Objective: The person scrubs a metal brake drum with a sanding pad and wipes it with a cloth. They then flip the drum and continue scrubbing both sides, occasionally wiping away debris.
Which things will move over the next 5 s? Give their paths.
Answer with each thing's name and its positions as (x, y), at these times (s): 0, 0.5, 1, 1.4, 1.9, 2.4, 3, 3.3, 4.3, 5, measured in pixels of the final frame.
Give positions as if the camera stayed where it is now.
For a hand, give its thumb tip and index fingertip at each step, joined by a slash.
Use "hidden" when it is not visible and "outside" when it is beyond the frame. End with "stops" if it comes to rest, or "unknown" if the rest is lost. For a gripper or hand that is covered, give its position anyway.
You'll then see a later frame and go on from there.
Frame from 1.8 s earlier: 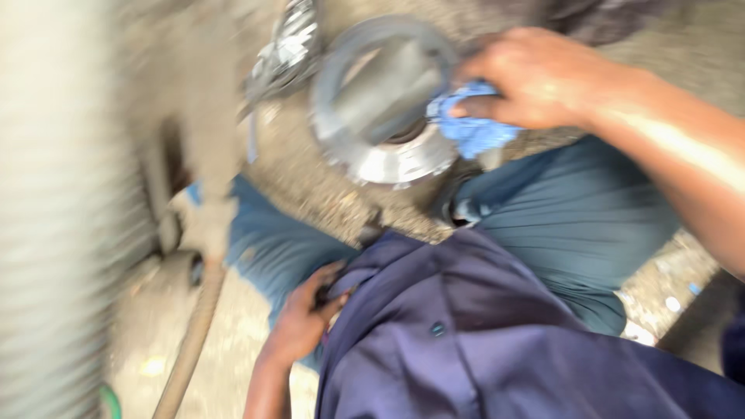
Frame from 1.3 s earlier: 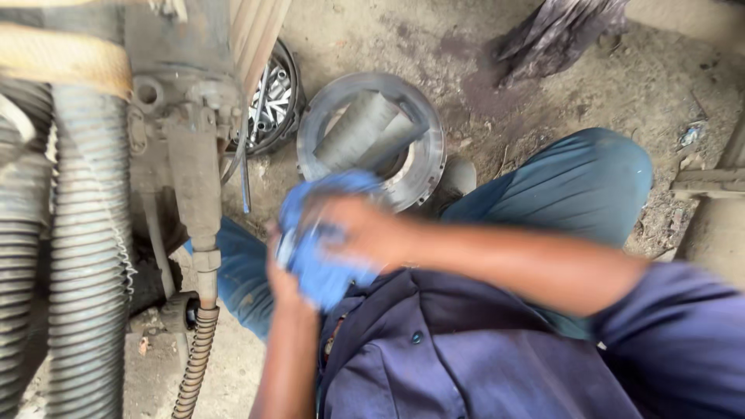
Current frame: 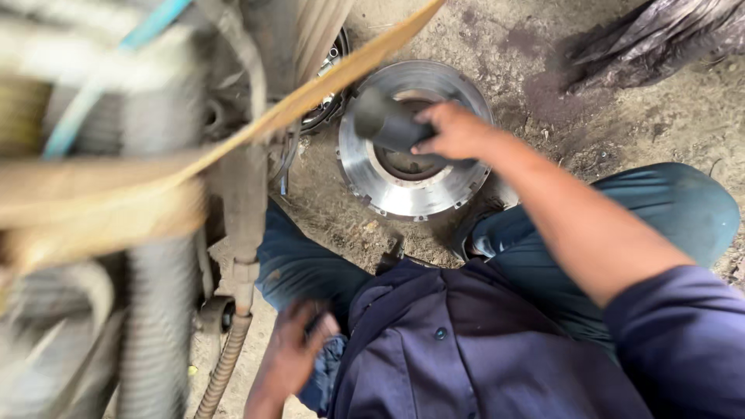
blue striped cloth: (326, 370) (289, 318) stops
grey sandpaper sheet: (387, 122) (371, 180) (372, 218) (374, 219) (376, 224) (384, 215) (421, 214) (420, 214) (412, 229) (369, 182)
left hand: (324, 324)/(316, 312) (335, 204)/(343, 193) (364, 211)/(362, 199) (366, 212)/(363, 206) (363, 211)/(359, 209) (364, 210)/(361, 208) (361, 203)/(360, 199) (355, 195)/(357, 197) (379, 202)/(372, 202) (321, 208)/(324, 200)
right hand: (419, 157)/(415, 135) (377, 251)/(366, 224) (377, 209)/(376, 199) (376, 209)/(381, 202) (376, 216)/(375, 204) (395, 207)/(386, 198) (399, 180)/(399, 172) (390, 178)/(393, 175) (397, 206)/(397, 198) (400, 160)/(411, 137)

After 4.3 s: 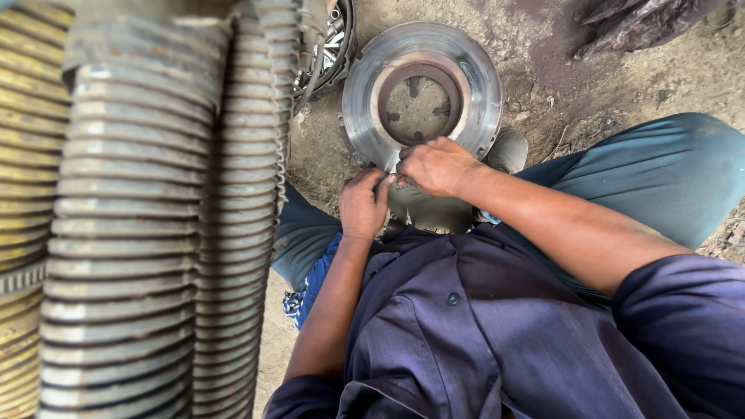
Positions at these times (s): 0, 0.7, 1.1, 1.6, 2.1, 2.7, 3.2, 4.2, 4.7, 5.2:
grey sandpaper sheet: (426, 207) (383, 155) (401, 168) (413, 189) (388, 171) (381, 197) (385, 179) (409, 183) (394, 142) (420, 142)
grey sandpaper sheet: hidden hidden hidden hidden hidden (424, 127) (508, 66) (538, 98) (538, 98) hidden
left hand: (393, 177)/(386, 177) (332, 180)/(335, 171) (348, 176)/(325, 173) (398, 195)/(382, 174) (372, 176)/(372, 175) (356, 177)/(350, 170) (356, 182)/(349, 175) (372, 187)/(373, 168) (386, 164)/(372, 158) (394, 145)/(394, 153)
right hand: (412, 182)/(412, 174) (418, 134)/(431, 108) (434, 158)/(417, 154) (422, 172)/(410, 153) (417, 123)/(416, 124) (453, 94)/(458, 96) (560, 41)/(569, 44) (435, 147)/(430, 143) (446, 94)/(407, 104) (428, 146)/(429, 131)

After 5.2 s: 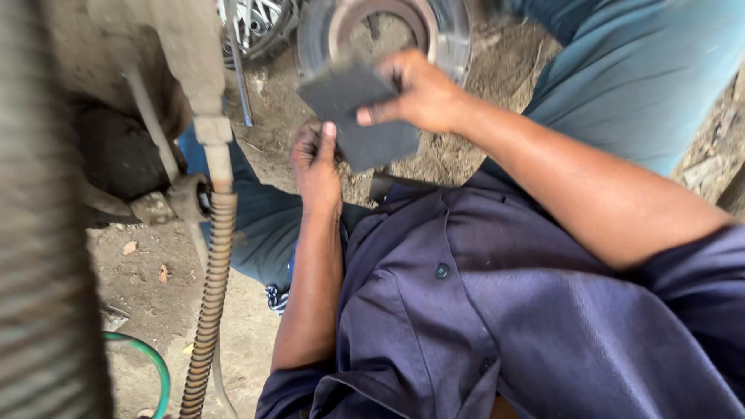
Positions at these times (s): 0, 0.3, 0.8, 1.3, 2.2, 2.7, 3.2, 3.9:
blue striped cloth: (281, 291) (281, 291) hidden hidden (284, 213) (295, 225) (291, 226) (297, 220)
grey sandpaper sheet: (361, 114) (393, 93) (463, 23) outside outside outside outside (478, 11)
left hand: (331, 128)/(335, 136) (353, 145)/(346, 140) (328, 182)/(315, 171) unknown
right hand: (370, 118)/(368, 97) (410, 92)/(401, 73) (462, 42)/(448, 11) (467, 9)/outside (431, 13)/outside outside (433, 6)/outside (442, 36)/outside

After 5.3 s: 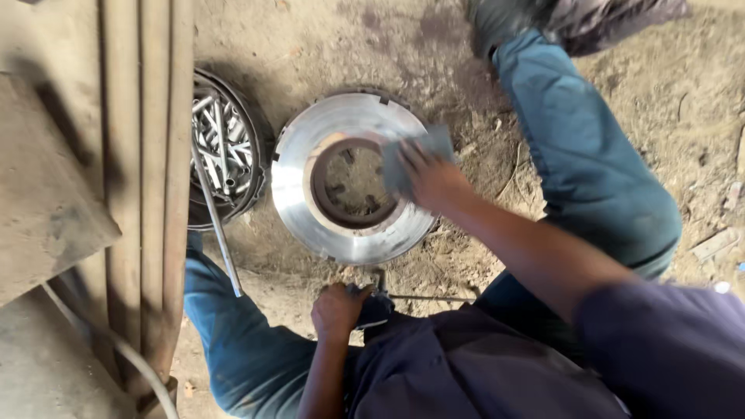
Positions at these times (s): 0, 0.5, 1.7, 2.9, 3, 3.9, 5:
blue striped cloth: (370, 307) (337, 235) (334, 236) (334, 244) (330, 235) (338, 232) (341, 240)
grey sandpaper sheet: (417, 161) (415, 137) (429, 174) (379, 118) (395, 130) (411, 126) (419, 168)
left hand: (361, 288)/(345, 287) (374, 267)/(322, 226) (369, 264)/(321, 224) (366, 267)/(316, 227) (366, 266)/(317, 226) (373, 264)/(324, 224) (369, 270)/(326, 224)
right hand: (400, 200)/(400, 156) (395, 183)/(402, 137) (408, 212)/(404, 162) (367, 165)/(364, 115) (383, 184)/(378, 132) (391, 176)/(397, 126) (412, 179)/(412, 150)

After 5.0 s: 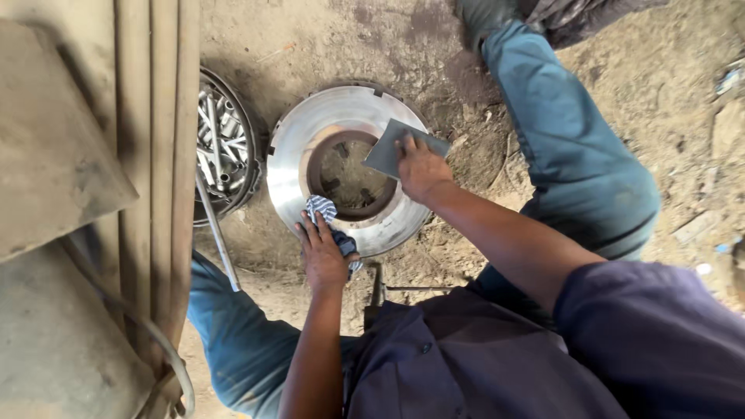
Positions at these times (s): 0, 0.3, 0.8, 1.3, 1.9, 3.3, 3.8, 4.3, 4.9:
blue striped cloth: (331, 227) (334, 227) (331, 216) (330, 214) (332, 215) (329, 212) (328, 211) (331, 211) (332, 215)
grey sandpaper sheet: (406, 151) (407, 154) (419, 160) (423, 145) (431, 150) (405, 122) (395, 101) (404, 102) (422, 130)
right hand: (399, 162)/(399, 133) (380, 138)/(381, 125) (384, 132)/(390, 97) (386, 119)/(389, 83) (383, 129)/(382, 94) (360, 121)/(353, 86) (352, 95)/(351, 70) (362, 94)/(367, 75) (371, 135)/(359, 100)

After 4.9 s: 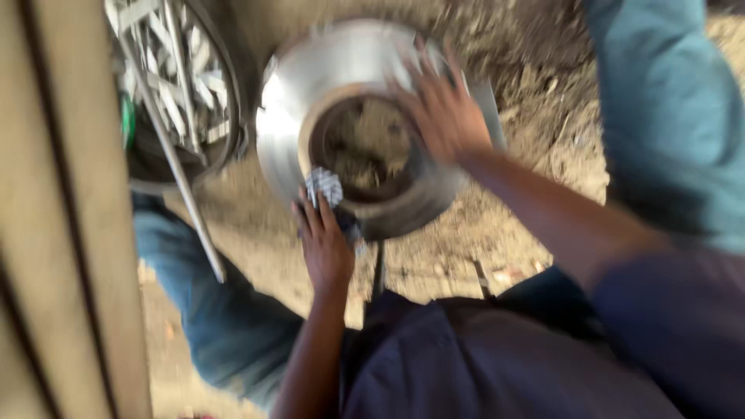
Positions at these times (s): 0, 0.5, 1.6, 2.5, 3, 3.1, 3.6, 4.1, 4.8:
blue striped cloth: (332, 201) (332, 197) (326, 216) (304, 221) (342, 242) (344, 243) (335, 257) (333, 231) (328, 222)
grey sandpaper sheet: (460, 122) (411, 51) (450, 147) (444, 201) (466, 182) (458, 196) (454, 219) (449, 211) (427, 98)
round metal brake drum: (364, 130) (364, 130) (364, 130) (360, 144) (374, 150) (376, 150) (378, 180) stops
left hand: (359, 233)/(317, 183) (350, 231)/(315, 183) (359, 246)/(309, 193) (294, 199)/(271, 198) (327, 219)/(314, 212) (328, 224)/(314, 220) (327, 234)/(283, 220) (371, 247)/(308, 199) (368, 248)/(304, 195)
right hand: (392, 116)/(385, 67) (374, 20)/(386, 13) (401, 197)/(425, 127) (405, 241)/(417, 183) (420, 217)/(436, 158) (419, 231)/(436, 175) (425, 260)/(433, 206) (405, 243)/(429, 190) (383, 148)/(395, 87)

